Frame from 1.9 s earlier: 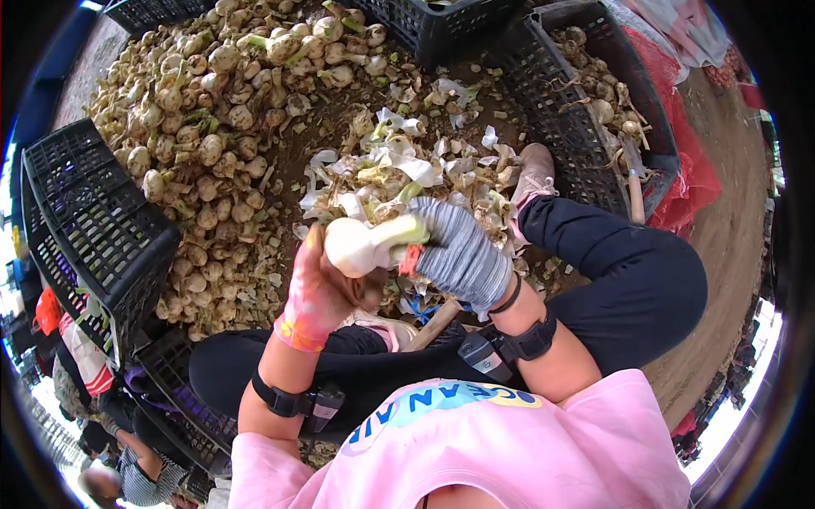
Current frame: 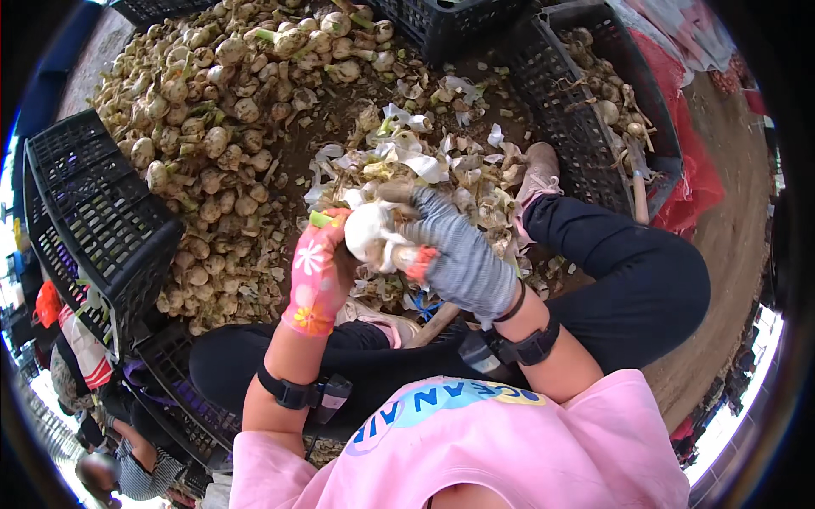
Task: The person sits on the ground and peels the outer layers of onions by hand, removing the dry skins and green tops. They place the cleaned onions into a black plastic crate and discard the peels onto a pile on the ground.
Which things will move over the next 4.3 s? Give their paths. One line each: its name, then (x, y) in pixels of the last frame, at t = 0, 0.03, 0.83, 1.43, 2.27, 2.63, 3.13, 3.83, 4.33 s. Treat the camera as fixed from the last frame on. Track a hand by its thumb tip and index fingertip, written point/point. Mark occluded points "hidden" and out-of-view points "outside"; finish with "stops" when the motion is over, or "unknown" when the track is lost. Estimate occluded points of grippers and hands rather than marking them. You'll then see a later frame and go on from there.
white bulb with green stem: hidden hidden hidden (268, 156) (372, 245) (372, 236) (370, 226) (380, 233) (379, 239)
left hand: (349, 227)/(354, 212) (354, 228)/(359, 214) (128, 189)/(138, 173) (281, 154)/(260, 154) (390, 279)/(363, 213) (324, 208)/(358, 204) (365, 244)/(361, 221) (361, 256)/(355, 232) (359, 268)/(344, 253)
right hand: (395, 246)/(382, 213) (393, 247)/(373, 219) (396, 255)/(404, 212) (417, 225)/(409, 214) (404, 242)/(398, 224) (408, 231)/(397, 203) (434, 210)/(408, 208) (398, 233)/(399, 207) (417, 210)/(417, 202)

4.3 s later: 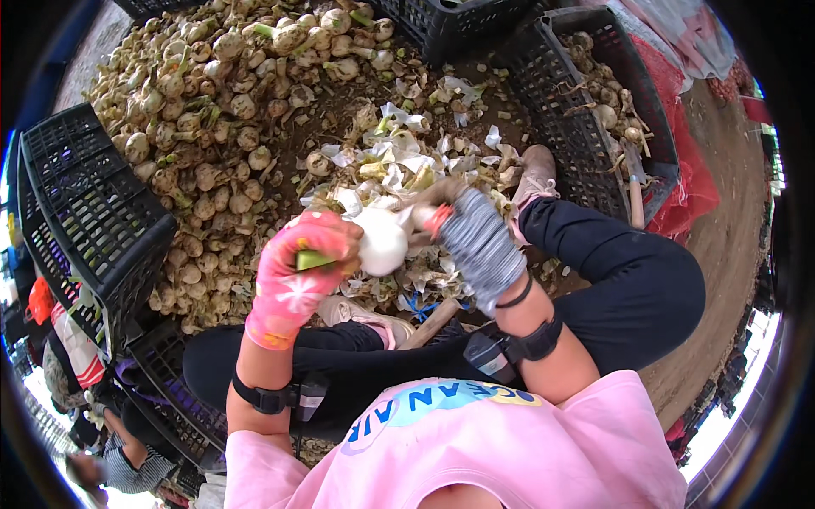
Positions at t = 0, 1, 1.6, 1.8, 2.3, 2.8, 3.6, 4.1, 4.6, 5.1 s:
white bulb with green stem: hidden hidden (330, 180) (357, 231) (369, 245) (371, 235) (351, 232) (293, 226) hidden hidden
left hand: (357, 269)/(343, 254) (306, 110)/(301, 90) (330, 212)/(312, 140) (377, 267)/(332, 189) (391, 280)/(342, 219) (325, 210)/(359, 203) (321, 208)/(341, 200) (237, 216)/(269, 191) (169, 272)/(178, 254) (247, 238)/(236, 230)
right hand: (416, 212)/(416, 204) (401, 229)/(393, 197) (382, 253)/(371, 225) (397, 237)/(388, 215) (403, 236)/(400, 219) (398, 236)/(385, 217) (429, 227)/(409, 201) (464, 210)/(453, 174) (396, 248)/(387, 223) (392, 246)/(377, 224)

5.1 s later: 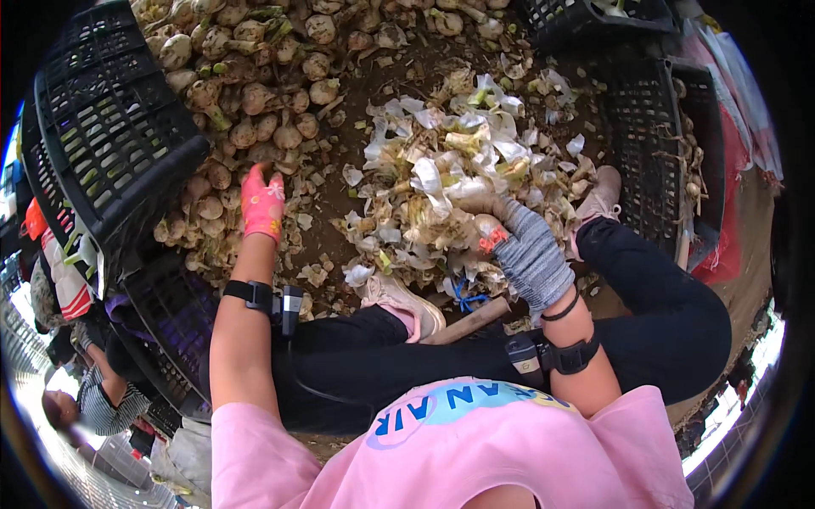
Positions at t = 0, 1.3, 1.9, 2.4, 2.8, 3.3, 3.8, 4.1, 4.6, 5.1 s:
white bulb with green stem: (265, 157) (447, 223) (441, 227) (435, 219) (438, 228) (451, 196) (436, 188) (456, 218) (449, 181) (465, 215)
left hand: (283, 177)/(271, 166) (477, 273)/(480, 196) (477, 276)/(462, 187) (428, 195)/(475, 211) (472, 230)/(449, 183) (434, 214)/(429, 187) (402, 225)/(401, 194) (412, 243)/(420, 233) (407, 220)/(412, 180) (431, 236)/(433, 203)
right hand: (479, 235)/(467, 205) (511, 236)/(511, 212) (499, 230)/(493, 203) (505, 232)/(497, 209) (529, 243)/(489, 226) (561, 214)/(520, 189) (560, 232)/(583, 167) (535, 221)/(531, 198) (496, 245)/(519, 192) (519, 239)/(524, 204)

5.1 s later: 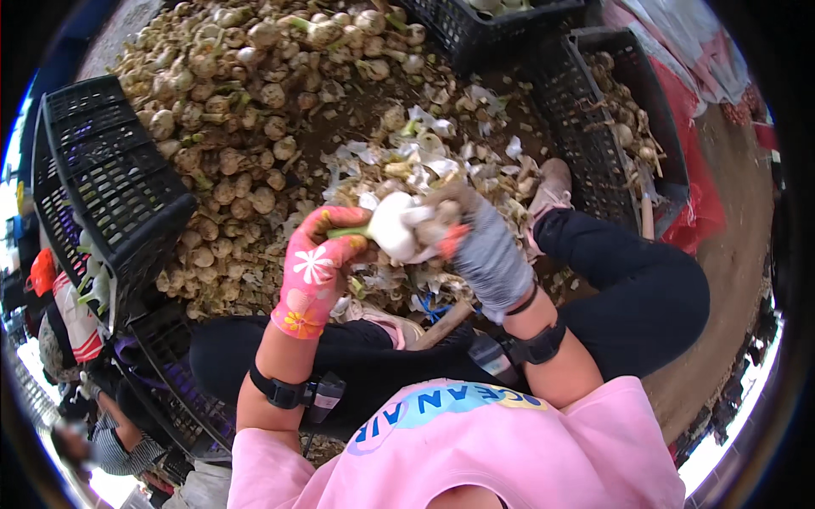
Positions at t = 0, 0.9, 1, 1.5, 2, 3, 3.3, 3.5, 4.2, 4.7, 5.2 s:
white bulb with green stem: (396, 225) outside hidden hidden hidden hidden hidden hidden hidden hidden hidden
white bulb with green stem: hidden hidden hidden (259, 183) (399, 238) (384, 245) (373, 235) (360, 240) (334, 205) (392, 235) outside
left hand: (357, 240)/(359, 216) (379, 139)/(381, 124) (278, 170)/(272, 141) (261, 190)/(247, 167) (399, 262)/(393, 207) (352, 209)/(379, 203) (358, 237)/(370, 194) (328, 225)/(368, 200) (298, 202)/(313, 181) (372, 213)/(382, 212) (379, 80)/(376, 63)
right hand: (429, 229)/(429, 200) (427, 228)/(427, 205) (426, 239)/(423, 208) (410, 241)/(404, 218) (422, 228)/(419, 205) (432, 235)/(414, 220) (469, 197)/(433, 197) (468, 201)/(417, 206) (485, 191)/(471, 171) (416, 246)/(413, 233) (419, 247)/(417, 232)

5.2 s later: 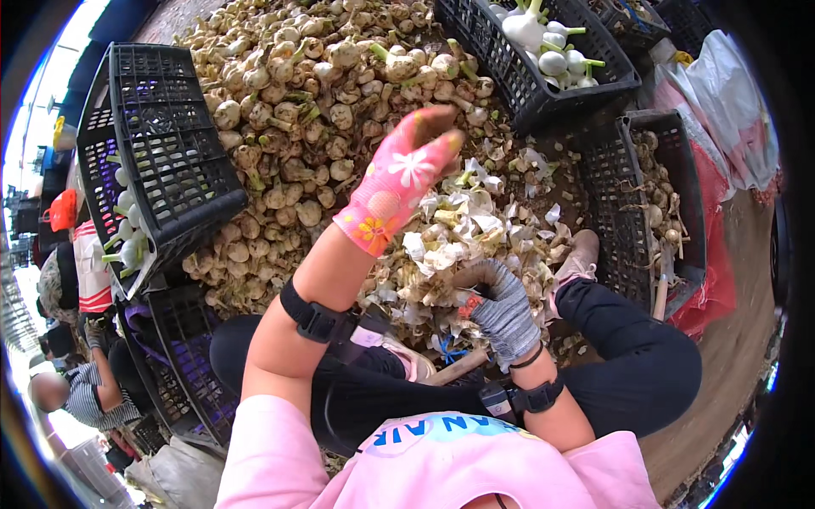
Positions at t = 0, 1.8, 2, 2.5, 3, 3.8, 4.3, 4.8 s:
small white bulb with thin stem: hidden (433, 294) (429, 289) (430, 286) (434, 285) (429, 288) (427, 264) (430, 275)
left hand: (455, 140)/(451, 119) (434, 318)/(432, 275) (433, 316)/(428, 265) (434, 313)/(430, 264) (431, 304)/(428, 254) (416, 270)/(425, 252) (399, 260)/(409, 234) (404, 271)/(416, 248)
right hand: (458, 297)/(457, 282) (456, 289)/(457, 270) (457, 291)/(455, 268) (460, 289)/(459, 273) (458, 291)/(449, 273) (458, 303)/(453, 281) (505, 274)/(472, 262) (450, 291)/(454, 264)

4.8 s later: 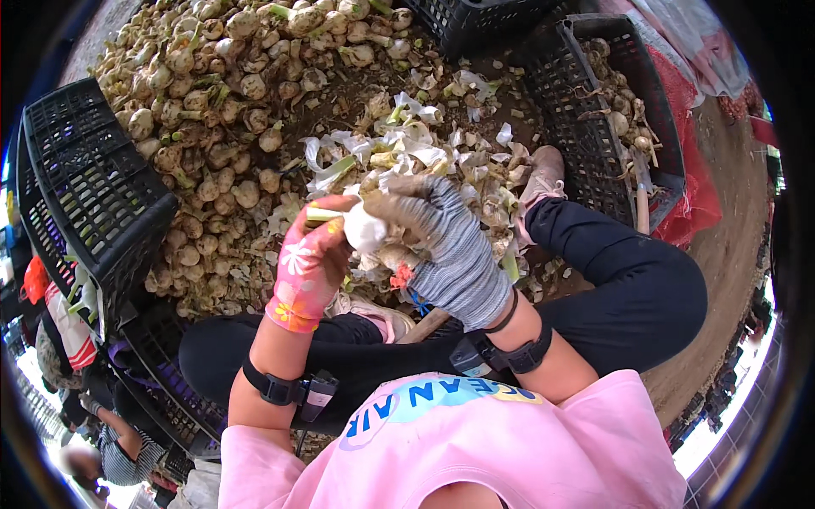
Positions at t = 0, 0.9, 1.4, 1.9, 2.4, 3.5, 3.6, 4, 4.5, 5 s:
small white bulb with thin stem: (364, 227) (245, 198) (288, 214) hidden hidden (346, 282) (344, 283) (333, 267) (348, 281) (345, 287)
white bulb with green stem: (270, 179) (270, 179) (305, 185) (388, 242) (382, 243) (371, 239) (375, 239) (354, 215) (383, 235) (389, 247)
left hand: (336, 228)/(346, 200) (252, 176)/(244, 166) (310, 191)/(310, 177) (391, 258)/(366, 205) (390, 262)/(371, 209) (375, 261)/(370, 199) (369, 260)/(373, 196) (333, 234)/(340, 174) (367, 251)/(367, 195) (366, 264)/(363, 193)
right hand: (390, 240)/(385, 208) (398, 255)/(399, 231) (405, 241)/(389, 211) (408, 235)/(403, 208) (408, 245)/(408, 217) (408, 252)/(390, 228) (410, 254)/(387, 227) (477, 175)/(459, 164) (405, 232)/(405, 215) (412, 220)/(413, 201)

